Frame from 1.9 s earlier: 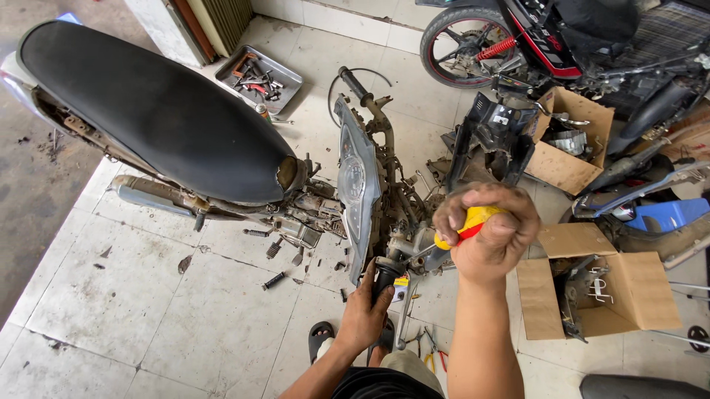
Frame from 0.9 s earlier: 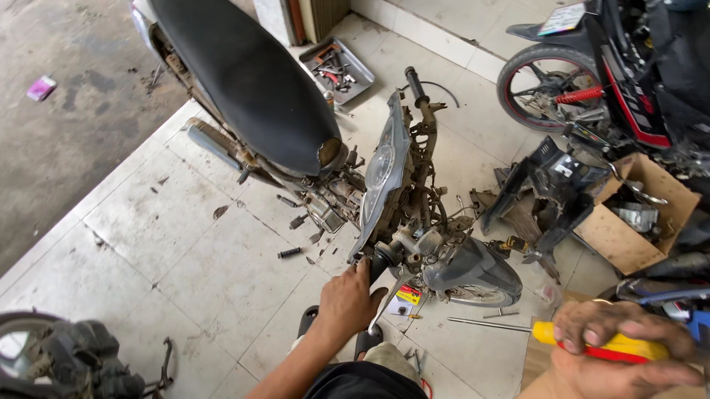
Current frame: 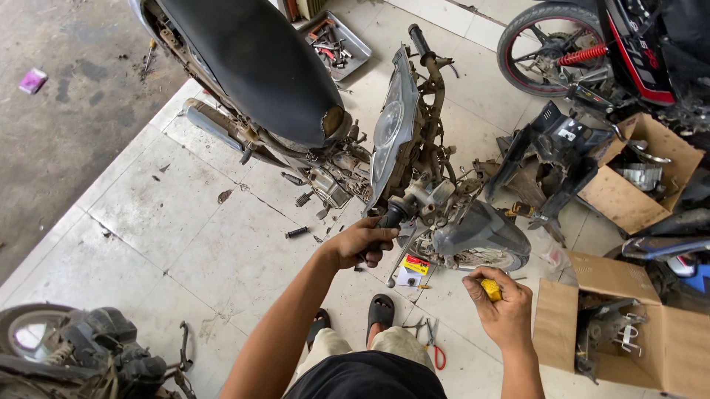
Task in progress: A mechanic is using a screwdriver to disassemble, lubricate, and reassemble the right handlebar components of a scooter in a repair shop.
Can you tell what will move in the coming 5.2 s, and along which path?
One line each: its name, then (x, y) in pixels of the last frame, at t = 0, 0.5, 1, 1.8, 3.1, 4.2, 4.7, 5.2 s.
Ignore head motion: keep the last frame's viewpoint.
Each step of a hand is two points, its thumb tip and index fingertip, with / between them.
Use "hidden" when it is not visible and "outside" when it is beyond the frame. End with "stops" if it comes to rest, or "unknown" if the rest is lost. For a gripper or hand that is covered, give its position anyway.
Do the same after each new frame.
yellow and red screwdriver: (489, 289) (452, 324) (434, 324) (400, 245) (380, 268) (380, 303) (369, 305) hidden
left hand: (399, 238)/(388, 239) (395, 245)/(385, 242) (397, 250)/(397, 240) (385, 253)/(385, 238) (359, 150)/(399, 176) (401, 168)/(402, 169) stops
right hand: (467, 288)/(472, 282) (427, 322)/(437, 317) (410, 322)/(419, 320) (409, 214)/(412, 219) (361, 245)/(374, 248) (403, 269)/(405, 267) (399, 266)/(392, 267) (400, 266)/(408, 272)

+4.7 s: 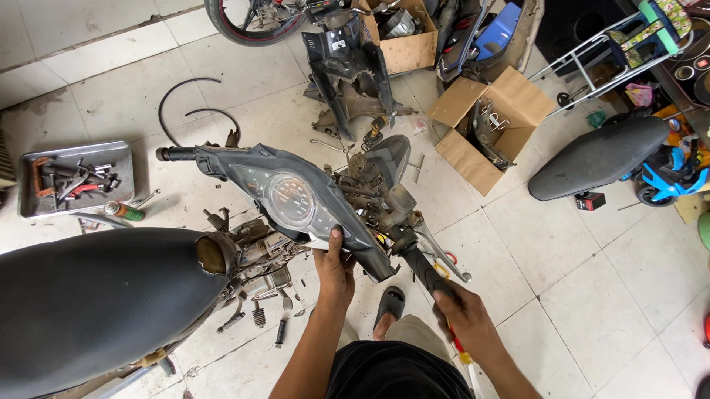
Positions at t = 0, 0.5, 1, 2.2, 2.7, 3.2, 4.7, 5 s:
yellow and red screwdriver: (460, 349) hidden hidden (460, 324) (454, 323) hidden (524, 154) (521, 130)
left hand: (338, 236)/(331, 228) (337, 238)/(330, 229) (338, 237)/(327, 229) (342, 335)/(363, 369) (331, 326)/(344, 354) (365, 363)/(361, 364) (425, 262)/(426, 265) (431, 263)/(399, 278)
right hand: (436, 298)/(427, 302) (439, 299)/(437, 288) (426, 308)/(437, 265) (440, 290)/(415, 284) (438, 289)/(411, 288) (426, 300)/(435, 269) (563, 128)/(492, 153) (541, 124)/(525, 124)

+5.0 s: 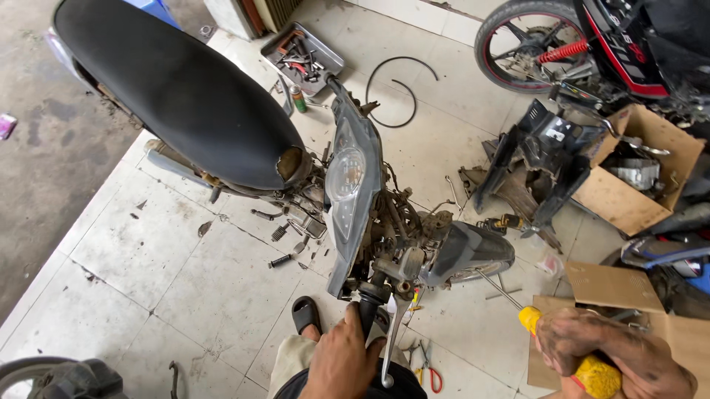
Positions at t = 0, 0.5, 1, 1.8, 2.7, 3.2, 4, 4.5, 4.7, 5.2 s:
yellow and red screwdriver: (555, 338) (520, 318) (498, 322) (481, 323) (454, 280) (447, 307) (441, 240) (452, 230) (450, 253) (437, 241)
left hand: (383, 344)/(354, 321) (386, 342)/(353, 316) (381, 343)/(363, 332) (402, 295)/(399, 285) (388, 295)/(395, 290) (412, 297)/(419, 277) (416, 293)/(403, 296) (410, 292)/(400, 290) (402, 303)/(388, 286) (385, 305)/(379, 295)
right hand: (581, 359)/(564, 338) (610, 360)/(609, 364) (611, 341)/(553, 328) (688, 309)/(504, 306) (513, 268)/(454, 221) (496, 292)/(463, 293) (394, 274)/(423, 199) (411, 282)/(404, 253) (402, 291)/(403, 263) (406, 293)/(398, 278)

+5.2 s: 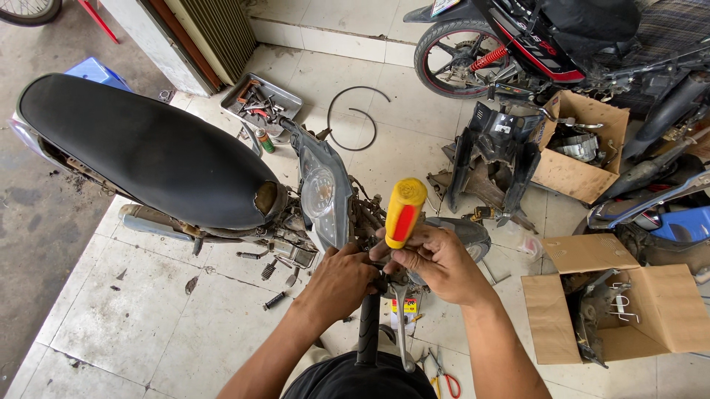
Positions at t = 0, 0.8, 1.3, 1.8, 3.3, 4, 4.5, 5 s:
yellow and red screwdriver: (403, 216) (438, 203) (403, 219) (405, 225) (486, 228) (423, 365) hidden hidden
small black throttle housing piece: hidden hidden hidden hidden hidden hidden (265, 264) (117, 348)
left hand: (377, 295)/(370, 289) (375, 289)/(372, 286) (373, 289)/(374, 287) (373, 288)/(372, 287) (355, 287)/(363, 278) (368, 298)/(379, 276) (280, 269)/(283, 257) (133, 351)/(128, 348)
right hand: (387, 266)/(378, 255) (398, 255)/(395, 244) (384, 273)/(387, 253) (384, 267)/(387, 247) (437, 266)/(467, 278) (408, 389)/(416, 362) unknown

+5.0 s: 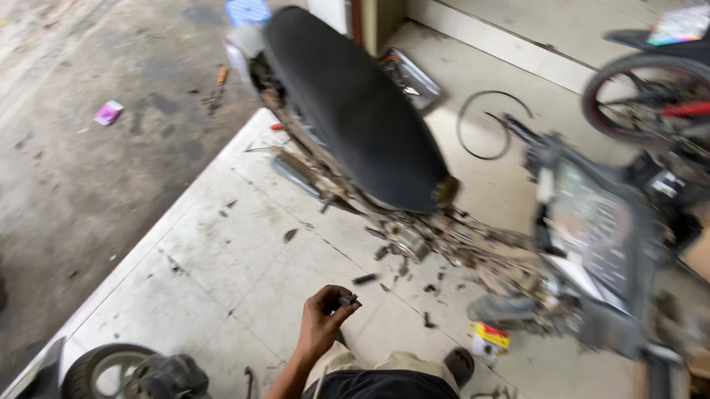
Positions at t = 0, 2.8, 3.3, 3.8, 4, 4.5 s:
green spray can with red straw: hidden (393, 104) (266, 38) (122, 124) (107, 162) (127, 360)
small black throttle housing piece: (343, 300) hidden hidden hidden (223, 117) (274, 249)
left hand: (359, 309)/(352, 304) (343, 53)/(337, 64) unknown
right hand: outside (384, 107)/(389, 111) (267, 106)/(263, 112) (57, 106)/(99, 127) (61, 128)/(94, 165) outside/(113, 385)

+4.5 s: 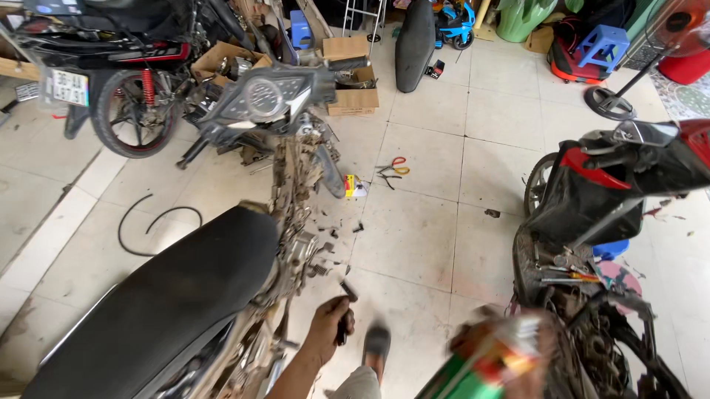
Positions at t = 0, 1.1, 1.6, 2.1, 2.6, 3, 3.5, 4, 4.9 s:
green spray can with red straw: (488, 364) (427, 66) (403, 65) (403, 64) (400, 67) (396, 34) (344, 21) (337, 29) (345, 38)
small black throttle housing piece: (343, 327) (362, 102) (361, 107) (361, 108) (360, 101) (359, 95) hidden hidden hidden
left hand: (349, 306)/(354, 308) (347, 81)/(348, 90) (347, 84)/(343, 95) (349, 81)/(342, 95) (349, 82)/(345, 91) (344, 74)/(344, 84) stops
right hand: (550, 323)/(495, 320) (420, 74)/(420, 53) (399, 79)/(396, 57) (400, 78)/(396, 58) (398, 87)/(396, 58) (390, 44)/(388, 15) (354, 35)/(333, 20) (351, 40)/(329, 28) (359, 49)/(339, 37)

